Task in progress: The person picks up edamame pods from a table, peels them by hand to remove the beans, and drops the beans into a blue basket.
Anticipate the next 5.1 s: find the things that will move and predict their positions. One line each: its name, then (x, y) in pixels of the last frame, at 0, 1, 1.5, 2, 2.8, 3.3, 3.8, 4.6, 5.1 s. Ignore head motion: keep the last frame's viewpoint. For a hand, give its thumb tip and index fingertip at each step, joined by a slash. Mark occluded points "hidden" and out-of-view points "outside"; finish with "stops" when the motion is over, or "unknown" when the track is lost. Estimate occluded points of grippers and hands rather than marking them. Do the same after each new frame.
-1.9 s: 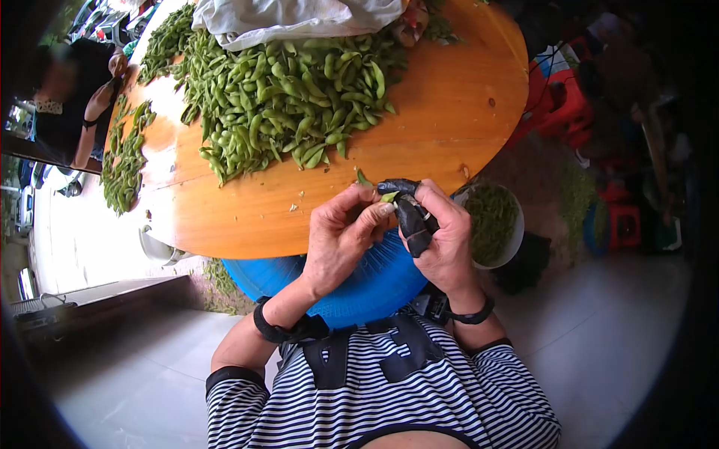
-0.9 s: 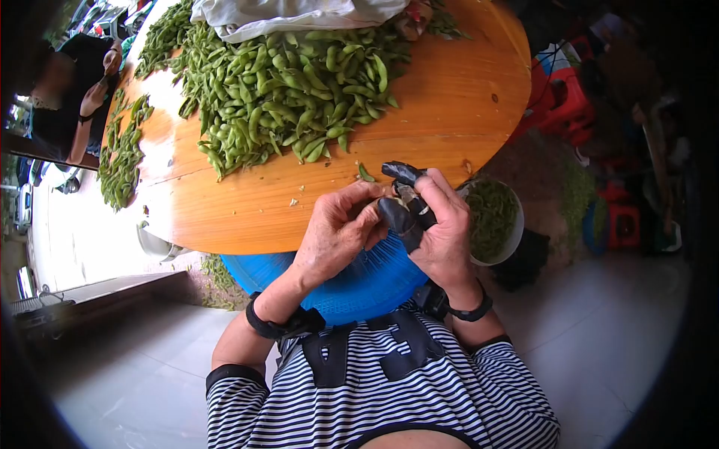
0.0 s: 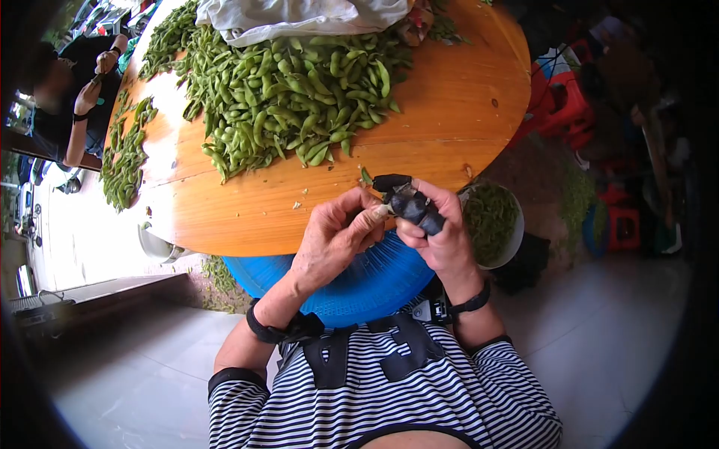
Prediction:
green edamame pod: hidden hidden hidden hidden hidden hidden (387, 190) (384, 206) (381, 210)
left hand: (382, 209)/(382, 219) (378, 200)/(385, 204) (384, 213)/(383, 209) (385, 232)/(387, 217) (383, 108)/(402, 84) (347, 149)/(381, 137) (369, 208)/(372, 201) (378, 223)/(372, 219) (376, 218)/(372, 216)
right hand: (410, 208)/(393, 196) (529, 204)/(532, 189) (402, 212)/(397, 182) (421, 213)/(386, 193) (534, 215)/(538, 189) (487, 201)/(486, 185) (408, 198)/(392, 196) (404, 221)/(398, 218) (402, 228)/(398, 220)

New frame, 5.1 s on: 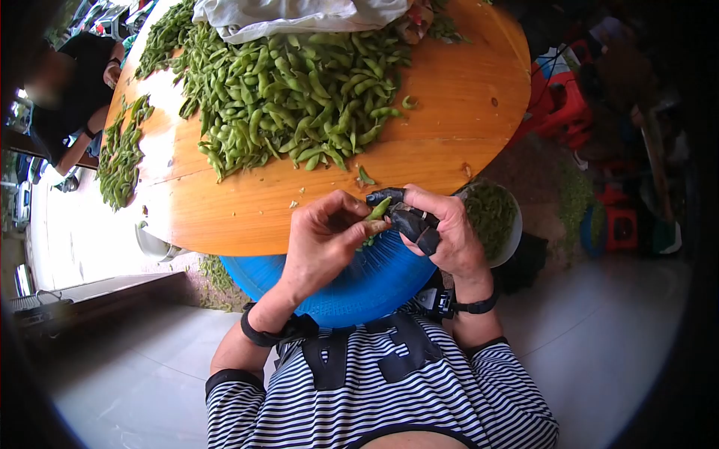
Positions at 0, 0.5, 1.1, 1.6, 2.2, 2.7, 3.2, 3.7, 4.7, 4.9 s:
green edamame pod: (379, 210) (375, 213) (365, 203) (433, 198) hidden hidden hidden hidden hidden hidden
green edamame pod: hidden hidden hidden hidden hidden (372, 182) (378, 197) (392, 222) (390, 221) (381, 215)
left hand: (374, 218)/(369, 216) (380, 226)/(374, 220) (368, 206)/(380, 200) (377, 238)/(397, 225) (351, 132)/(362, 119) (368, 196)/(361, 185) (371, 208)/(357, 188) (380, 228)/(375, 205) (387, 228)/(383, 224) (386, 226)/(377, 219)
right hand: (400, 229)/(396, 220) (391, 233)/(394, 218) (380, 247)/(385, 215) (452, 219)/(454, 212) (490, 217)/(483, 194) (389, 209)/(382, 210) (415, 209)/(387, 217) (426, 222)/(384, 220) (438, 227)/(403, 232) (393, 236)/(396, 225)

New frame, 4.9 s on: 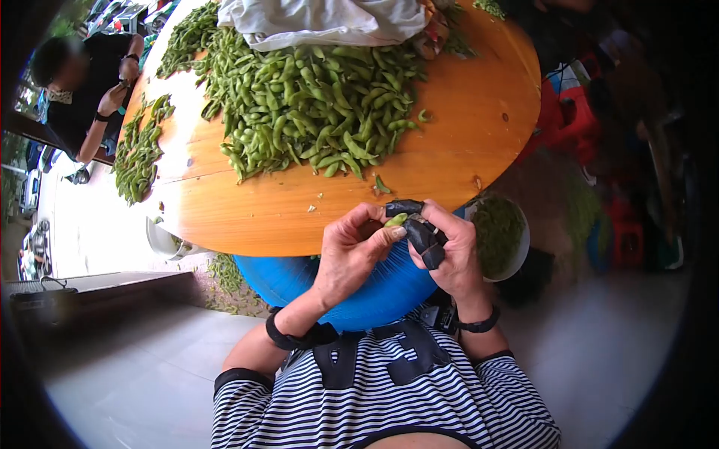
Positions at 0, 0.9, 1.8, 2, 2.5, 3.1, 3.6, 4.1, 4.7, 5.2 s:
green edamame pod: (395, 221) (385, 218) (452, 213) (499, 221) hidden hidden hidden hidden hidden hidden
left hand: (400, 232)/(391, 225) (365, 207)/(381, 217) (382, 210)/(396, 209) (386, 210)/(395, 205) (382, 288)/(402, 283) (313, 210)/(324, 199) (374, 196)/(381, 172) (385, 271)/(364, 207) (550, 191)/(543, 176) (365, 271)/(347, 224)
right hand: (407, 241)/(410, 232) (419, 214)/(398, 207) (463, 227)/(462, 217) (509, 233)/(504, 229) (502, 230)/(502, 212) (404, 256)/(379, 229) (470, 222)/(466, 205) (481, 225)/(475, 215) (581, 237)/(575, 219) (557, 216)/(550, 209)

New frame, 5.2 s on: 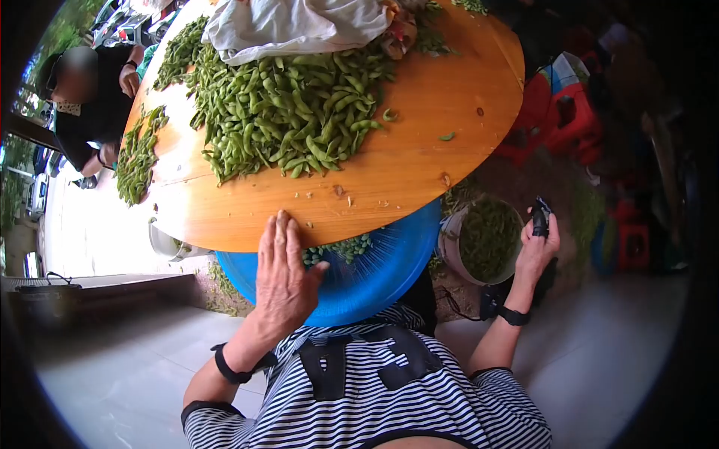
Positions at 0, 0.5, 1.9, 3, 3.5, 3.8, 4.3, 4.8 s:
small curved edamame pod: (389, 114) (389, 114) hidden (370, 223) (465, 213) hidden hidden hidden
green edamame pod: hidden hidden hidden hidden hidden hidden (376, 194) (356, 214)
left hand: (330, 268)/(306, 221) (448, 200)/(466, 184) (370, 207)/(374, 214) (354, 224)/(356, 233) (344, 189)/(357, 173) (344, 131)/(358, 116) (359, 214)/(360, 211) (334, 229)/(339, 221)
right hand: (543, 214)/(536, 206) (524, 222)/(511, 211) (390, 211)/(388, 190) (379, 237)/(372, 238) (473, 237)/(470, 218) (517, 249)/(521, 225) (391, 224)/(379, 216) (364, 243)/(366, 238)

